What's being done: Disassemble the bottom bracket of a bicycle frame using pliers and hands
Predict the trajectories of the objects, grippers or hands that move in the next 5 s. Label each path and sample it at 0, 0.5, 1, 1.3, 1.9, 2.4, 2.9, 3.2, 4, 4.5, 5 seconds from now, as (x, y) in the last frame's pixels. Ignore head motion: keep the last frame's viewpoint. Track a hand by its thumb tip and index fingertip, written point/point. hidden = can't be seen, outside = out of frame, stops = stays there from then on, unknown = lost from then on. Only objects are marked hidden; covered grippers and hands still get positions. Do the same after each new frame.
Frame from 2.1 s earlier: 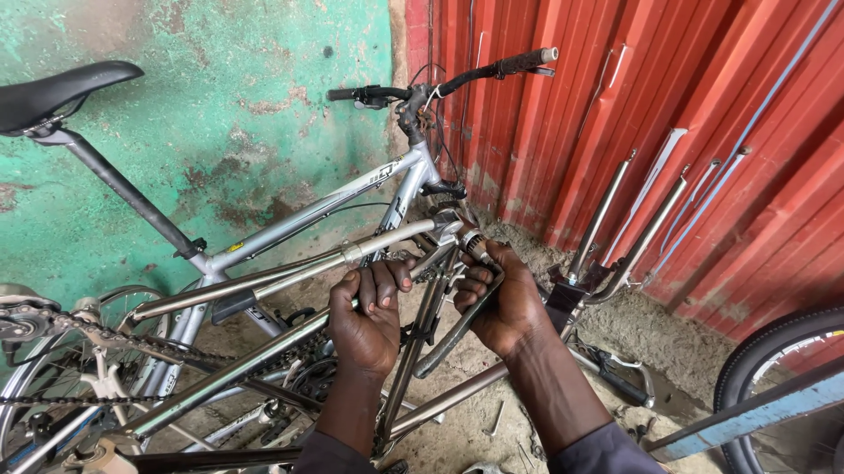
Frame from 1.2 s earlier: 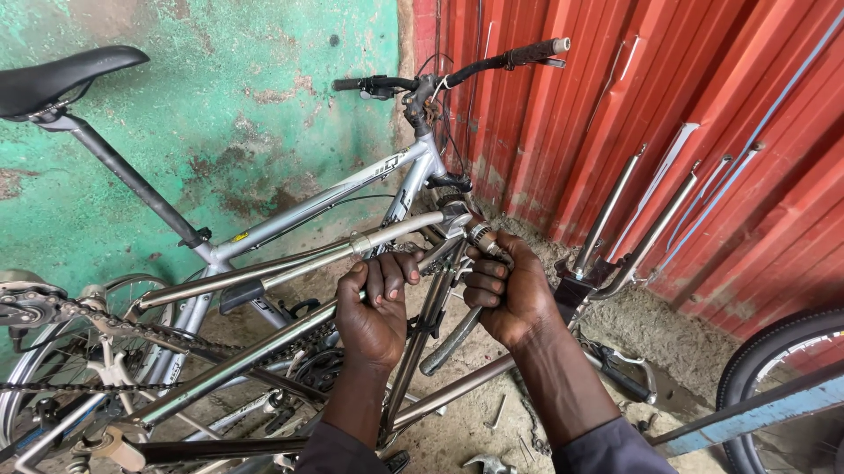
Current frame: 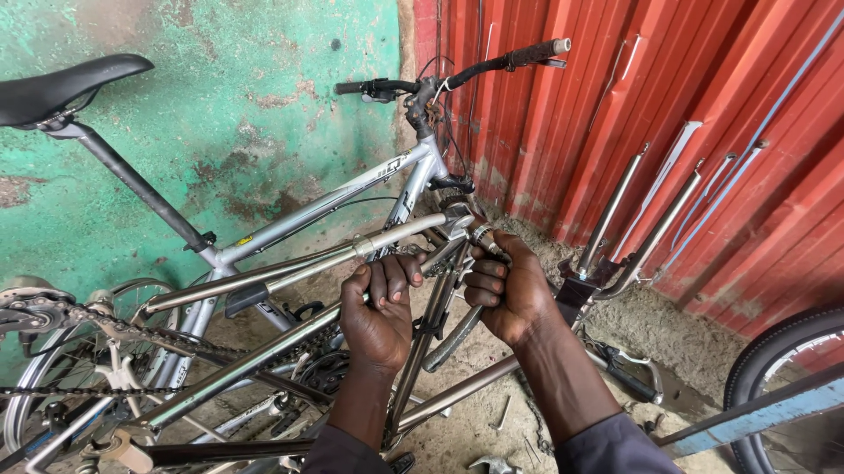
L-shaped metal socket wrench: (477, 308) (568, 230) (532, 325) (499, 311) (491, 305) (483, 306) (565, 233) (523, 309) (490, 310) (525, 277) (563, 270)
right hand: (501, 233)/(480, 249) (513, 260)/(506, 228) (528, 270)/(527, 264) (510, 248)/(512, 249) (506, 232)/(510, 243) (503, 235)/(513, 250) (500, 262)/(496, 235) (498, 256)/(508, 250) (497, 239)/(499, 250) (479, 265)/(503, 248) (520, 273)/(545, 255)

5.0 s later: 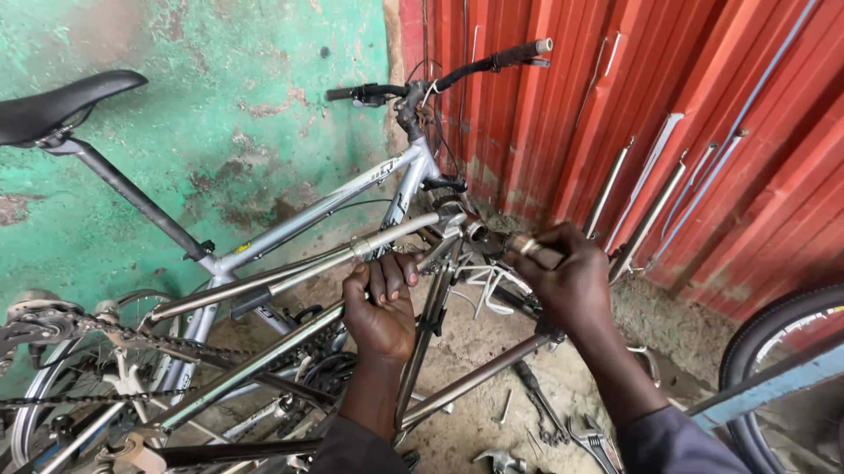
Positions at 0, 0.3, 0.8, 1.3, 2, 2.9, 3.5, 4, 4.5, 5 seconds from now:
L-shaped metal socket wrench: (554, 261) (558, 277) (495, 304) (474, 304) (499, 291) (499, 308) (476, 306) (472, 301) (554, 223) (508, 306)
right hand: (512, 265)/(536, 247) (573, 206)/(554, 225) (501, 247)/(508, 275) (493, 239)/(511, 263) (481, 249)/(498, 273) (500, 251)/(492, 281) (502, 237)/(504, 263) (509, 236)/(511, 254) (537, 255)/(551, 261) (513, 249)/(498, 280)

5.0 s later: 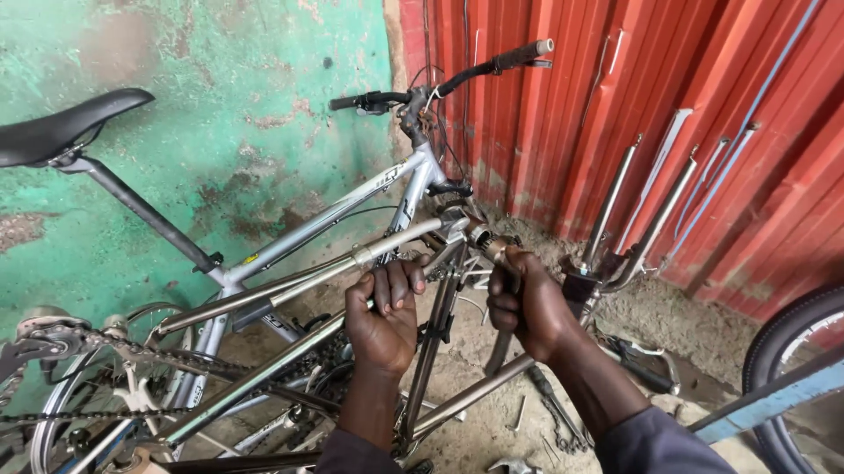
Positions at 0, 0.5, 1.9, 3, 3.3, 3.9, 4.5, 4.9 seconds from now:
L-shaped metal socket wrench: (509, 309) (486, 309) (542, 279) (471, 309) (476, 309) (473, 303) (529, 263) (541, 315)
right hand: (512, 251)/(498, 284) (516, 239)/(505, 261) (513, 294)/(534, 305) (503, 242)/(497, 254) (501, 242)/(494, 256) (500, 238)/(495, 247) (503, 269)/(523, 266) (528, 329)/(539, 325)

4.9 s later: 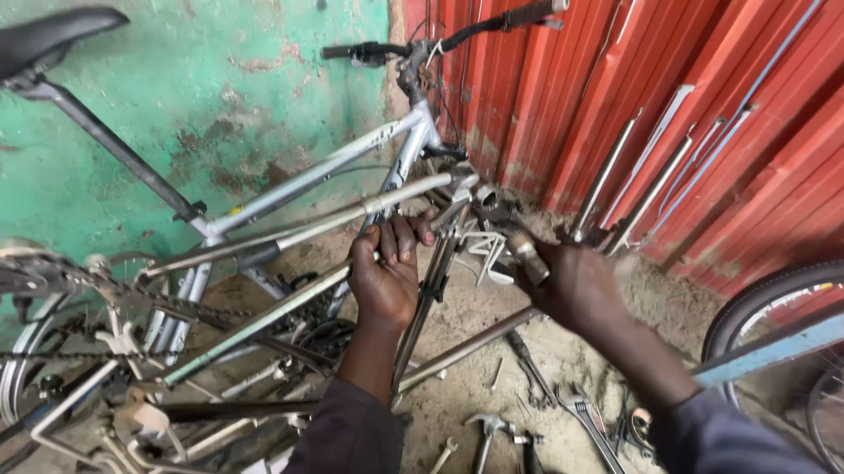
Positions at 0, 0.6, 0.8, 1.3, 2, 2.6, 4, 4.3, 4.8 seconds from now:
silver threaded bottom bracket cup: (484, 195) (484, 195) (484, 195) (473, 181) (481, 183) (483, 191) (558, 316) (556, 307) (555, 309)
left hand: (375, 223)/(382, 263) (445, 262)/(436, 252) (445, 246)/(428, 253) (440, 265)/(430, 263) (428, 257)/(421, 253) (432, 257)/(424, 254) (558, 353)/(556, 300) (562, 344)/(559, 286) (553, 345)/(557, 287)
right hand: (527, 283)/(537, 280) (496, 342)/(508, 351) (514, 195)/(508, 201) (479, 191)/(477, 192) (479, 183)/(498, 187) (484, 208)/(489, 186) (579, 349)/(571, 301) (570, 335)/(568, 295) (565, 335)/(572, 295)

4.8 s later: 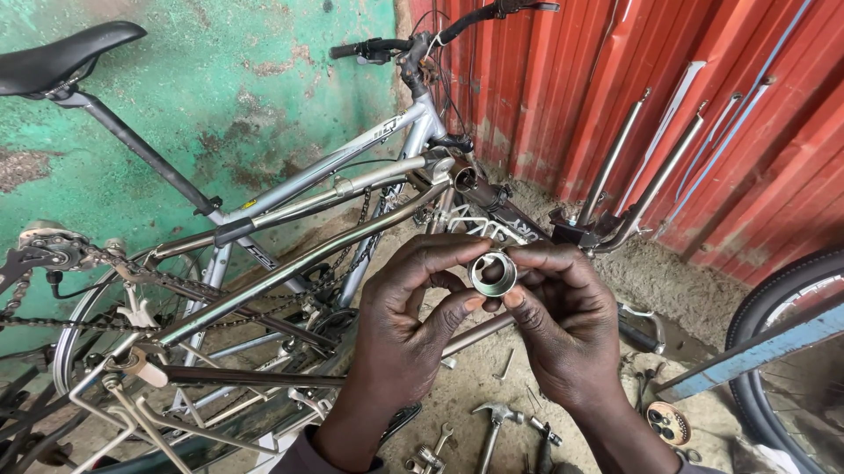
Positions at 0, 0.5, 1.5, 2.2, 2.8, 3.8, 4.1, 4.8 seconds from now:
silver threaded bottom bracket cup: (493, 273) (492, 274) (492, 276) (426, 268) (407, 247) (422, 242) (469, 249) hidden
left hand: (486, 302)/(486, 248) (487, 302)/(486, 248) (490, 304)/(488, 262) (421, 265)/(434, 258) (422, 239)/(432, 240) (415, 238)/(427, 234) (418, 243)/(430, 252) (395, 260)/(400, 250)
right hand: (507, 298)/(515, 261) (501, 302)/(511, 265) (498, 303)/(500, 263) (482, 255)/(480, 262) (457, 237)/(470, 190) (419, 252)/(425, 242) (471, 250)/(466, 234) (519, 223)/(507, 227)

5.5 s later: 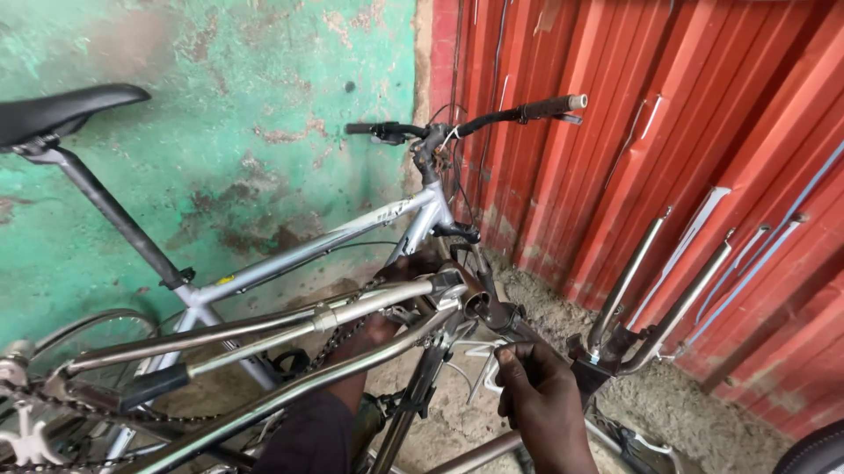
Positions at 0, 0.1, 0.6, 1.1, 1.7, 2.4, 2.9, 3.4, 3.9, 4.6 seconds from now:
left hand: (430, 327)/(434, 280) (409, 329)/(439, 270) (432, 272)/(451, 258) (429, 276)/(447, 257) (430, 274)/(448, 264) (429, 275)/(444, 263) (430, 271)/(448, 266) (428, 268)/(452, 262) (418, 267)/(448, 248) (430, 264)/(448, 249)
right hand: (506, 357)/(502, 370) (504, 358)/(500, 374) (505, 361)/(501, 377) (502, 365)/(499, 382) (497, 367)/(494, 386) (494, 370)/(490, 387) (492, 371)/(488, 387) (490, 371)/(487, 386) (486, 372)/(487, 389) (483, 372)/(483, 387)

